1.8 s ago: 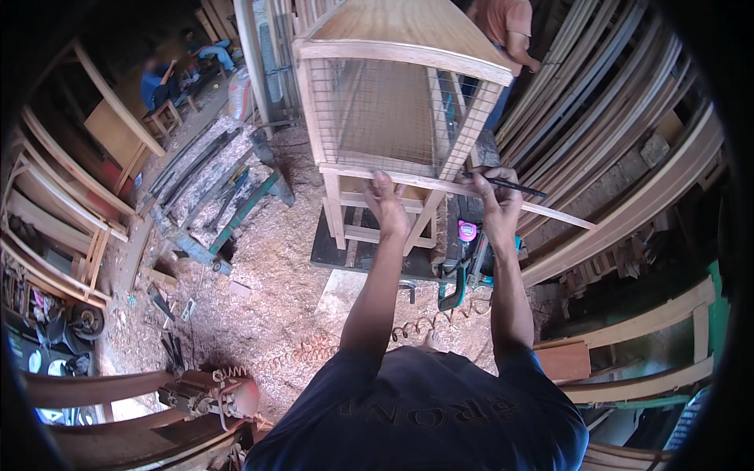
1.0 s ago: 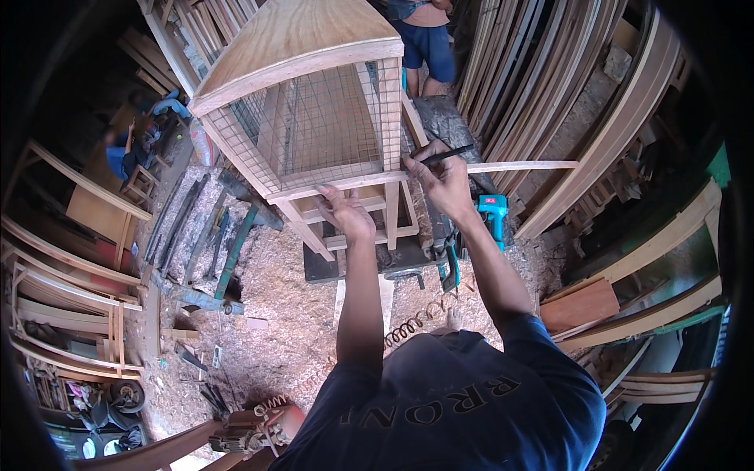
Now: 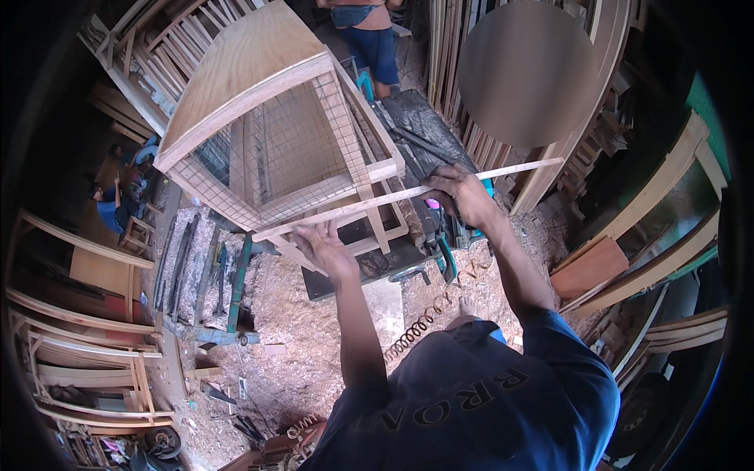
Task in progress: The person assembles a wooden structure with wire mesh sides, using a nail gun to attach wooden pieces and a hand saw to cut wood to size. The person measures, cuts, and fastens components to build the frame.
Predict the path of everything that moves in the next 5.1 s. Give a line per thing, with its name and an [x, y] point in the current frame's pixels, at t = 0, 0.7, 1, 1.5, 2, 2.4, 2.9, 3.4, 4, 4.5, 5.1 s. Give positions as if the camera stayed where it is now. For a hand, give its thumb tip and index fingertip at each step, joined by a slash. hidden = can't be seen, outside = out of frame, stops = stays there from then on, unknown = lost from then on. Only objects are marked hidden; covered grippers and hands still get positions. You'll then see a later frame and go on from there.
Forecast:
long thin wooden strip: [409, 193] [456, 248] [432, 199] [493, 238] [477, 233] [479, 232] [464, 240] [479, 199] [479, 259] [483, 285] [410, 306]
black pencil: [454, 179] [543, 216] [546, 202] [527, 188] [514, 179] [506, 174] [446, 159] stops
teal nail gun: [479, 202] [479, 202] [479, 202] [479, 202] [479, 202] [479, 202] [479, 202] [479, 202] [479, 202] [480, 205] [464, 154]
left hand: [297, 235]/[295, 223] [481, 304]/[470, 296] [497, 219]/[489, 212] [513, 228]/[494, 230] [504, 277]/[497, 280] [501, 270]/[496, 275] [494, 264]/[493, 272] [503, 228]/[496, 232] [509, 264]/[511, 274] [497, 296]/[494, 298] [424, 302]/[406, 299]
right hand: [434, 199]/[428, 185] [509, 237]/[507, 223] [507, 226]/[503, 211] [467, 181]/[467, 179] [499, 213]/[496, 217] [498, 202]/[488, 193] [446, 176]/[441, 167] [459, 167]/[457, 163] [487, 190]/[497, 197] [477, 217]/[472, 219] [462, 142]/[464, 150]

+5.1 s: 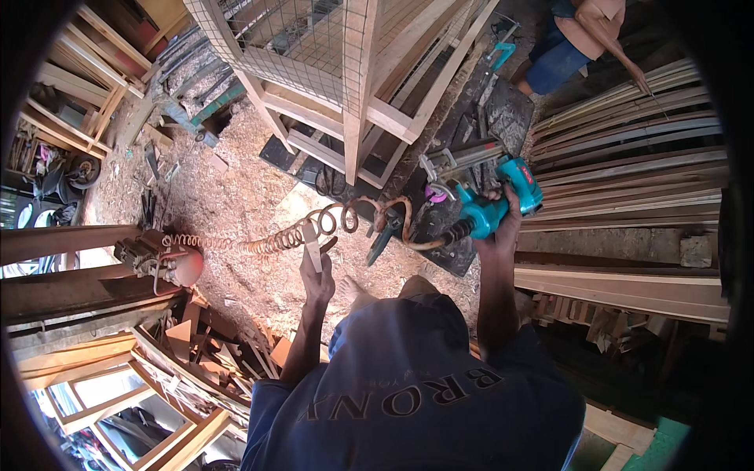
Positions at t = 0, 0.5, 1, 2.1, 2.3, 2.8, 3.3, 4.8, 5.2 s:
long thin wooden strip: [312, 247] [332, 284] [409, 268] [451, 255] [462, 261] [459, 262] [453, 266] [453, 269] [465, 283]
teal nail gun: [495, 198] [475, 138] [498, 171] stops
dark hand saw: [482, 122] [486, 138] [488, 147] [549, 273] [532, 306] [512, 285] [509, 286] [508, 287] [518, 298]
left hand: [326, 257]/[317, 238] [328, 315]/[326, 307] [392, 314]/[389, 303] [462, 256]/[461, 251] [469, 266]/[473, 260] [467, 265]/[475, 259] [476, 266]/[470, 258] [481, 272]/[471, 266] [487, 280]/[488, 275]
right hand: [509, 186]/[502, 193] [470, 134]/[470, 136] [470, 174]/[480, 171] [529, 287]/[530, 284] [507, 335]/[502, 332] [499, 325]/[509, 314] [507, 325]/[507, 321] [506, 323]/[505, 324] [516, 335]/[517, 330]

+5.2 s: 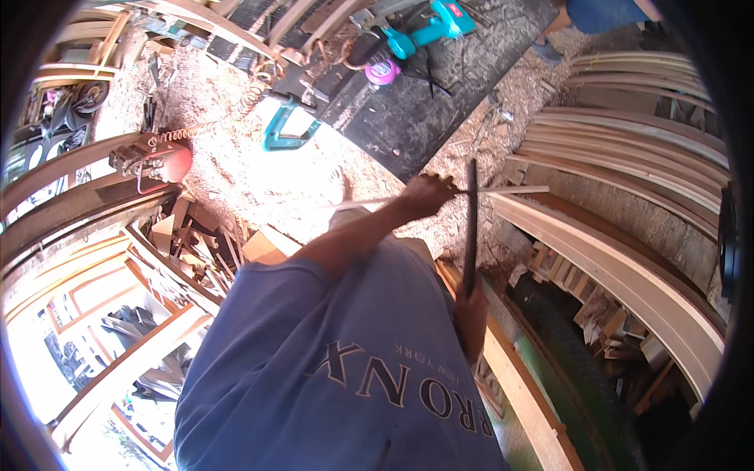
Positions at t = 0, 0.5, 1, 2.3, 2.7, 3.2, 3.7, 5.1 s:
long thin wooden strip: [418, 195] [468, 206] [404, 164] [393, 169] stops
dark hand saw: [471, 233] [516, 278] [448, 222] [420, 210] [422, 207] [424, 214] [417, 229] [420, 217]
left hand: [449, 198]/[453, 193] [503, 228]/[514, 221] [431, 186]/[435, 180] [409, 175]/[413, 176] [426, 181]/[425, 175] [414, 184]/[418, 181] [419, 185]/[416, 182] [407, 183]/[410, 181]
right hand: [464, 283]/[471, 277] [495, 323]/[499, 318] [434, 272]/[445, 263] [389, 256]/[402, 250] [390, 253]/[408, 245] [397, 261]/[409, 259] [391, 266]/[402, 267] [391, 264]/[403, 264]

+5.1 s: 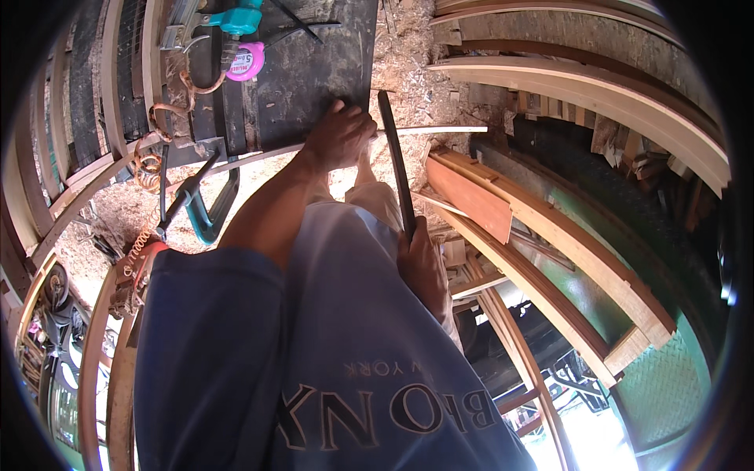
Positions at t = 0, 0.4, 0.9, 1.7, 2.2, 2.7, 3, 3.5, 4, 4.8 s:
dark hand saw: [399, 171] [402, 175] [408, 195] [403, 176] [398, 167] [403, 180] [402, 166] [401, 172] [399, 192] [396, 168]
right hand: [405, 241]/[415, 226] [405, 239]/[414, 231] [413, 246]/[420, 247] [406, 236]/[418, 232] [405, 229]/[414, 223] [408, 243]/[416, 238] [407, 225]/[412, 223] [409, 232]/[415, 230] [401, 248]/[404, 245] [397, 233]/[407, 223]

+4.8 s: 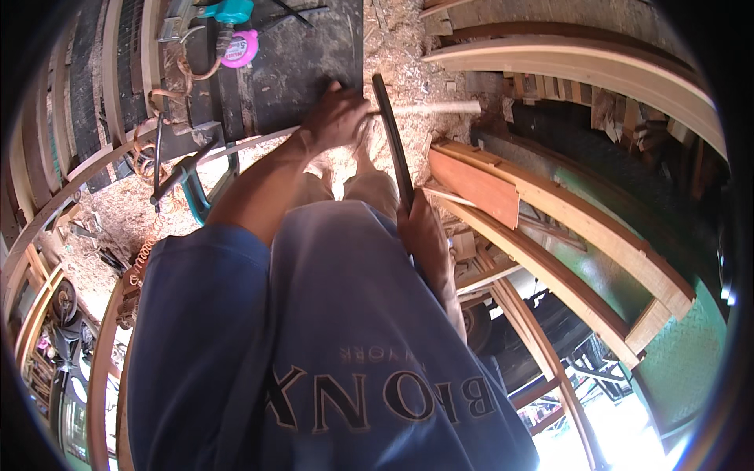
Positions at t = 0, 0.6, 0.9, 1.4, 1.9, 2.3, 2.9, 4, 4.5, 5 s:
long thin wooden strip: [332, 124] [277, 132] [293, 127] [275, 78] [279, 83] stops
short wooden strip: hidden hidden hidden [354, 102] [354, 102] [354, 102] [340, 113] hidden hidden hidden
dark hand saw: [396, 147] [460, 189] [464, 159] [454, 35] outside outside stops
left hand: [363, 123]/[360, 115] [372, 126]/[368, 115] [369, 109]/[388, 94] [355, 22]/outside [370, 159]/[370, 142] [368, 217]/[356, 215] [329, 217]/[302, 211] [373, 231]/[372, 210] [314, 272]/[310, 259] [331, 251]/[325, 238]
right hand: [401, 209]/[411, 200] [448, 221]/[458, 219] [451, 199]/[462, 185] [468, 98]/[471, 75] [363, 7]/outside [389, 39]/[390, 32] [342, 130]/[345, 129] [371, 181]/[367, 172] [316, 266]/[310, 256] [326, 247]/[331, 236]

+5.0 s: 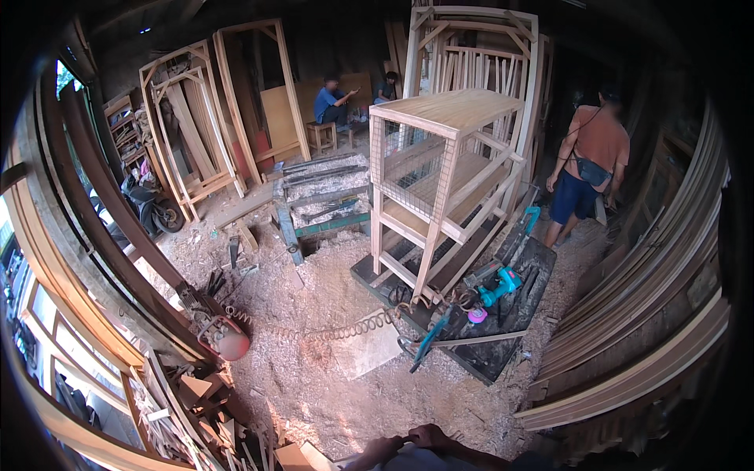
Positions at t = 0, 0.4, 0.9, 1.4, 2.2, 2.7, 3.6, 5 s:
short wooden strip: hidden [379, 423] [396, 407] [344, 368] [337, 316] [400, 229] [416, 214] [416, 216]
teal nail gun: [497, 287] [497, 287] [497, 287] [497, 287] [517, 285] [543, 291] [407, 340] [347, 402]
left hand: [399, 449]/[402, 441] [377, 431]/[380, 419] [399, 412]/[402, 401] [356, 367]/[357, 363] [345, 309]/[342, 291] [397, 218]/[412, 208] [415, 214]/[428, 212] [416, 219]/[423, 215]
right hand: [406, 439]/[411, 440] [395, 439]/[398, 427] [408, 401]/[411, 401] [490, 326]/[488, 328] [510, 290]/[511, 291] [529, 295]/[532, 294] [383, 342]/[391, 342] [329, 399]/[336, 404]

